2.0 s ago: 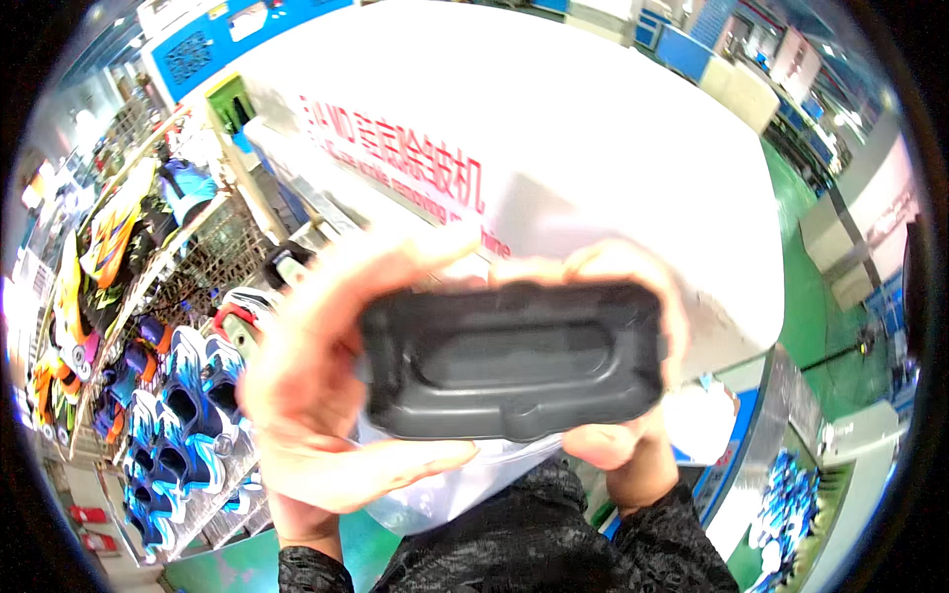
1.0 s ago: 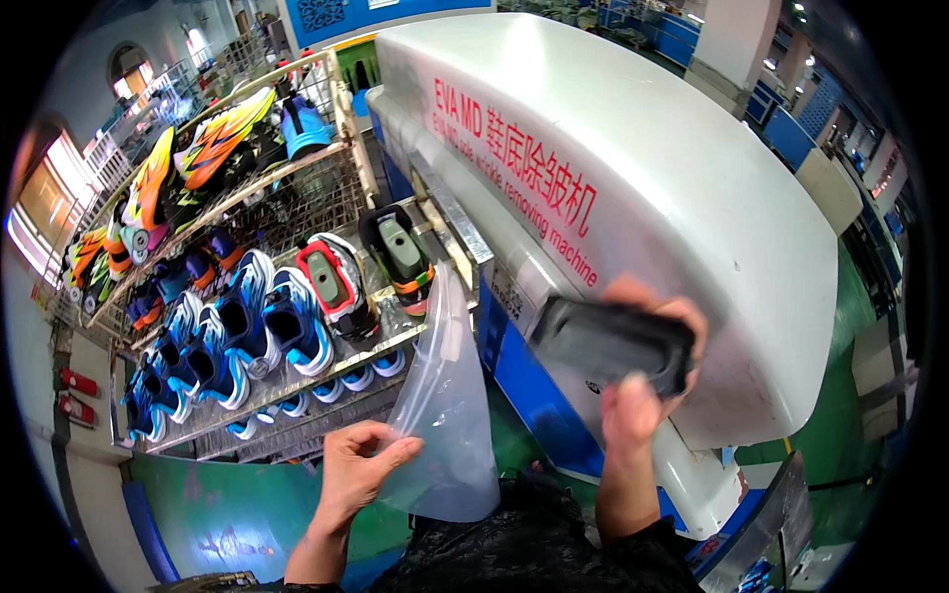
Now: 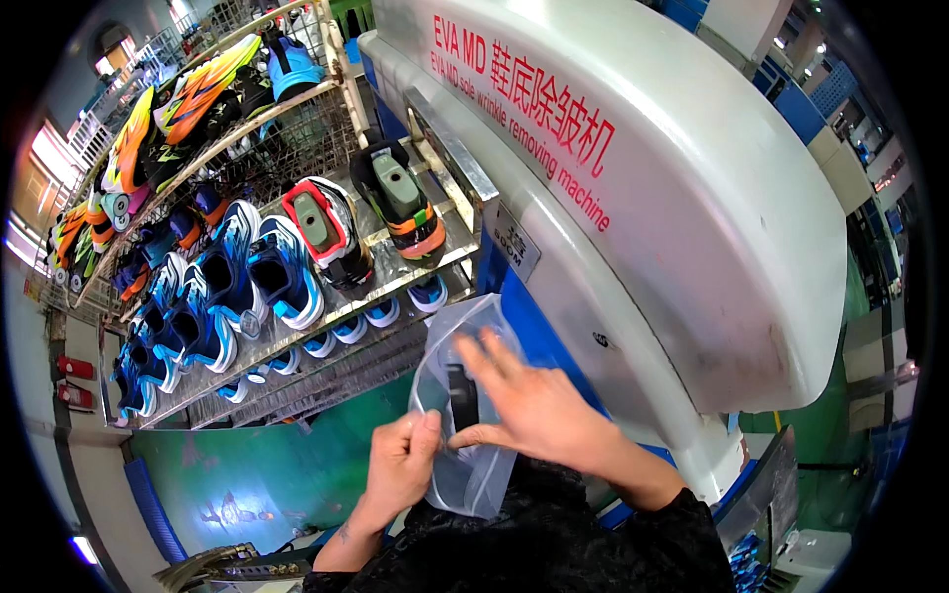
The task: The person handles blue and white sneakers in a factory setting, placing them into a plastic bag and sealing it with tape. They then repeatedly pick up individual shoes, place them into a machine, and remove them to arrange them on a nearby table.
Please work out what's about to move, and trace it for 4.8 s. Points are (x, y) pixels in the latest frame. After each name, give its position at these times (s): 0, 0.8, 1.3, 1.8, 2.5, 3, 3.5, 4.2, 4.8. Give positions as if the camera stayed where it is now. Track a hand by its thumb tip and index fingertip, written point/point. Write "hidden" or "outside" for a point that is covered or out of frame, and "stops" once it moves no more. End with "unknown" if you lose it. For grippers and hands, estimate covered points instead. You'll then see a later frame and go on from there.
clear plastic zip bag: (463, 415) (436, 453) (450, 426) (499, 444) (565, 465) (506, 469) (487, 430) (432, 437) (421, 473)
left hand: (434, 415)/(433, 449) (407, 475)/(414, 470) (365, 442)/(373, 428) (472, 415)/(458, 414) (508, 483)/(518, 476) (463, 479)/(463, 471) (400, 480)/(405, 463) (416, 407)/(429, 406) (416, 480)/(421, 465)
right hand: (464, 430)/(475, 343) (506, 391)/(491, 359) (514, 407)/(502, 384) (553, 447)/(562, 437) (587, 500)/(604, 496) (576, 463)/(578, 460) (544, 444)/(541, 437) (491, 448)/(478, 444) (440, 464)/(427, 453)

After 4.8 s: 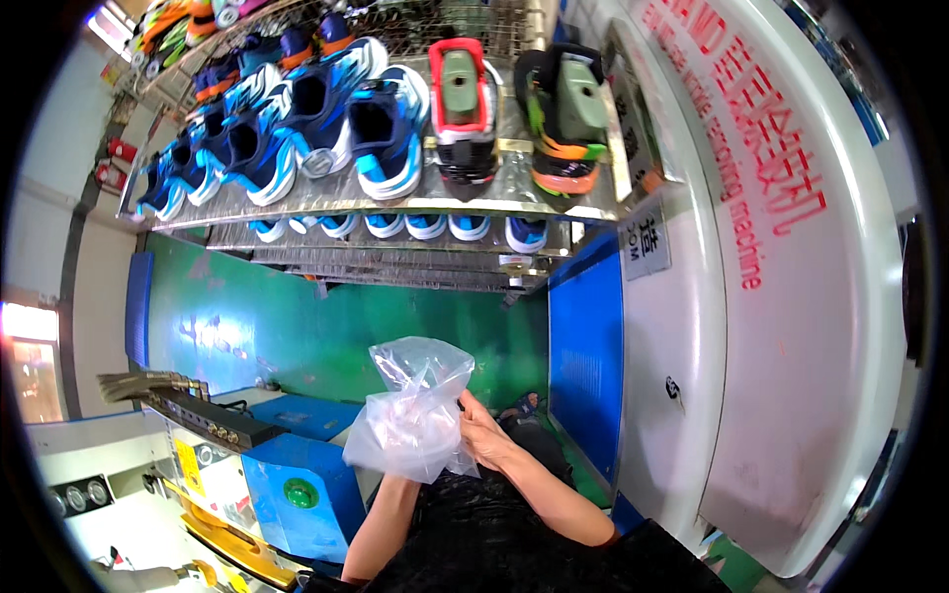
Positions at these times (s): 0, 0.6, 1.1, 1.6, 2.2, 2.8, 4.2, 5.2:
clear plastic zip bag: (415, 411) (489, 350) (476, 313) (466, 282) (439, 316) (430, 343) hidden (461, 244)
orange-brown flexible sheet: hidden hidden hidden hidden (485, 211) (499, 254) (487, 255) (485, 268)
left hand: (406, 414)/(419, 400) (465, 435)/(456, 424) (471, 438)/(455, 430) (476, 437)/(464, 432) (433, 322)/(415, 333) (422, 352)/(421, 349) (480, 254)/(473, 248) (481, 278)/(484, 275)
right hand: (442, 416)/(433, 395) (509, 353)/(516, 348) (497, 271)/(503, 266) (466, 269)/(470, 266) (457, 328)/(460, 322) (503, 257)/(511, 245) (502, 259)/(511, 255) (498, 266)/(507, 254)

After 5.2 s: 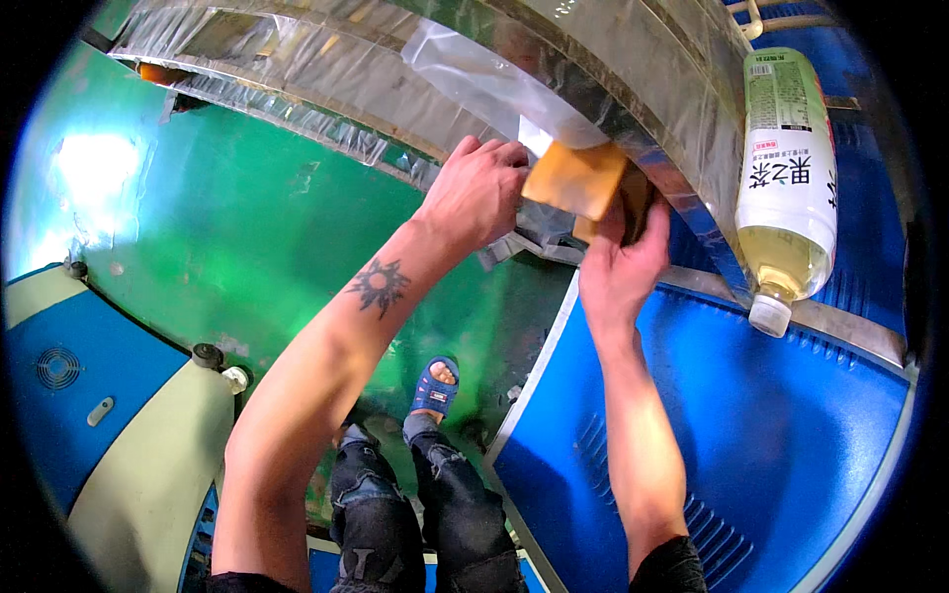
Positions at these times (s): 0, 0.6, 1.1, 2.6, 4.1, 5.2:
clear plastic zip bag: (497, 92) (540, 177) (540, 177) hidden hidden hidden
orange-brown flexible sheet: (581, 181) (574, 130) hidden hidden hidden hidden
left hand: (508, 196)/(520, 190) (486, 258)/(502, 226) (448, 461)/(441, 438) outside outside outside
right hand: (608, 197)/(632, 179) (567, 130)/(582, 138) (381, 385)/(381, 356) outside outside outside

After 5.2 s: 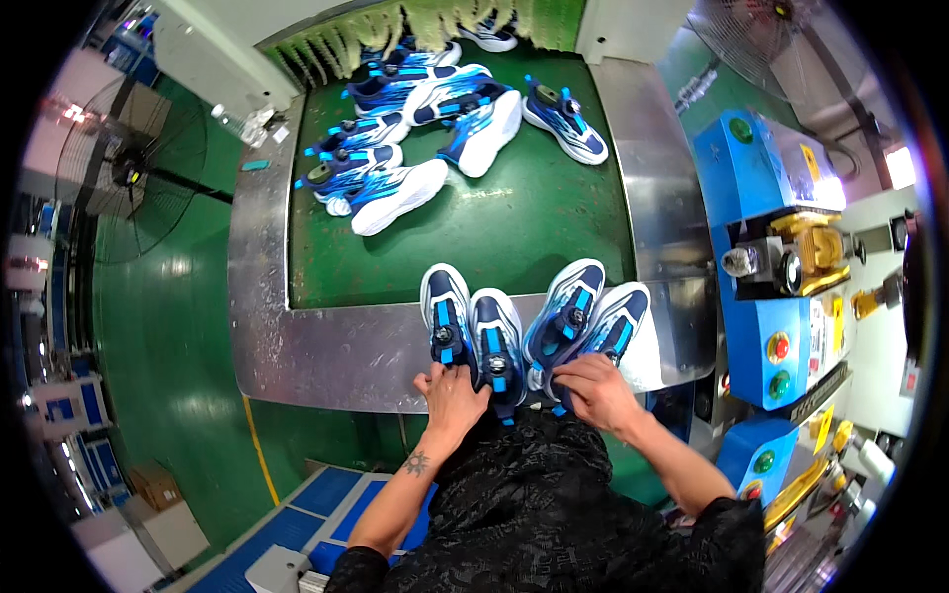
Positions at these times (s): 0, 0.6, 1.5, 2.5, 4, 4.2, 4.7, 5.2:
blue and white sneaker: (446, 316) (446, 331) (382, 351) stops
blue and white sneaker: (497, 350) (496, 348) (461, 336) (608, 421) (515, 338) (523, 341) (539, 349) outside
blue and white sneaker: (565, 314) (564, 313) (564, 313) (581, 295) (468, 351) (465, 352) (442, 319) (459, 564)
left hand: (482, 385)/(465, 382) (449, 365)/(463, 344) (375, 367)/(378, 344) (547, 327)/(586, 306) (474, 380)/(474, 346) (468, 396)/(443, 361) (424, 353)/(432, 338) (434, 551)/(457, 553)
right hand: (569, 394)/(556, 380) (503, 383)/(488, 359) (460, 373)/(441, 350) (670, 380)/(655, 369) (504, 365)/(507, 343) (503, 397)/(527, 370) (482, 387)/(506, 381) outside

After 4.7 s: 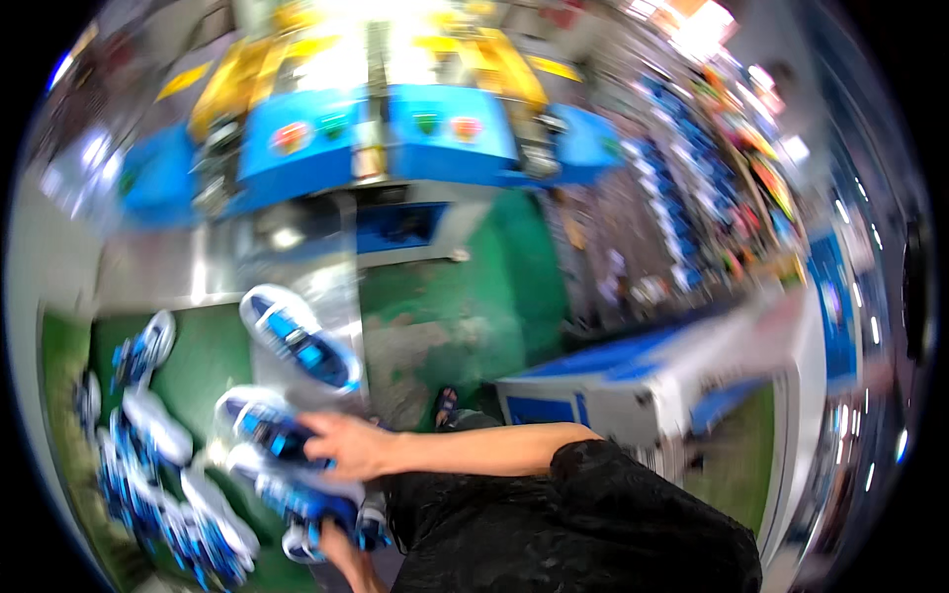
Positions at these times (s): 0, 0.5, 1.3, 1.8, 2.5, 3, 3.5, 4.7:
blue and white sneaker: (314, 540) (314, 540) (314, 540) (346, 532) (347, 582) stops
blue and white sneaker: (276, 430) (662, 490) hidden hidden hidden hidden hidden hidden
blue and white sneaker: (297, 494) (561, 465) hidden hidden hidden hidden hidden hidden
blue and white sneaker: (218, 513) (218, 513) (218, 513) (246, 516) (348, 490) (343, 490) (334, 487) (335, 507)
blue and white sneaker: (136, 469) (136, 469) (136, 469) (136, 469) (136, 469) (138, 461) (110, 449) (307, 480)
left hand: (329, 509)/(319, 500) (524, 500)/(530, 471) (507, 505)/(508, 488) (355, 517)/(323, 537) (345, 567)/(322, 578) (379, 496)/(338, 511) (357, 487)/(324, 506) (292, 525)/(283, 518)
right hand: (325, 476)/(316, 454) (635, 547)/(648, 548) (556, 469)/(556, 458) (234, 524)/(209, 510) (351, 484)/(344, 512) (174, 491)/(157, 499) (125, 471)/(87, 444) (293, 476)/(282, 481)

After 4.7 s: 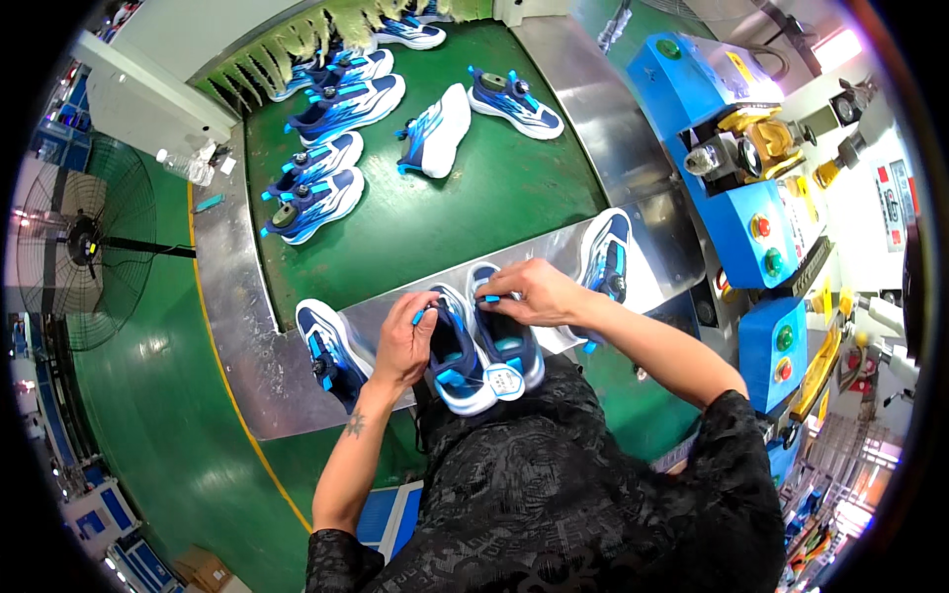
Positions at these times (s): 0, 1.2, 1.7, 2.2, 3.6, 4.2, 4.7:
blue and white sneaker: (457, 351) (493, 401) outside outside hidden hidden hidden
blue and white sneaker: (504, 329) (584, 435) outside outside hidden hidden hidden
blue and white sneaker with green last: (436, 132) (436, 132) hidden hidden (441, 145) (431, 131) (425, 89)
left hand: (438, 314)/(434, 298) (456, 429)/(471, 379) outside outside (322, 248)/(298, 219) (317, 242)/(292, 214) (313, 248)/(289, 217)
right hand: (495, 308)/(483, 295) (555, 449)/(573, 432) outside outside (433, 164)/(461, 164) (431, 143)/(442, 146) (442, 124)/(461, 91)

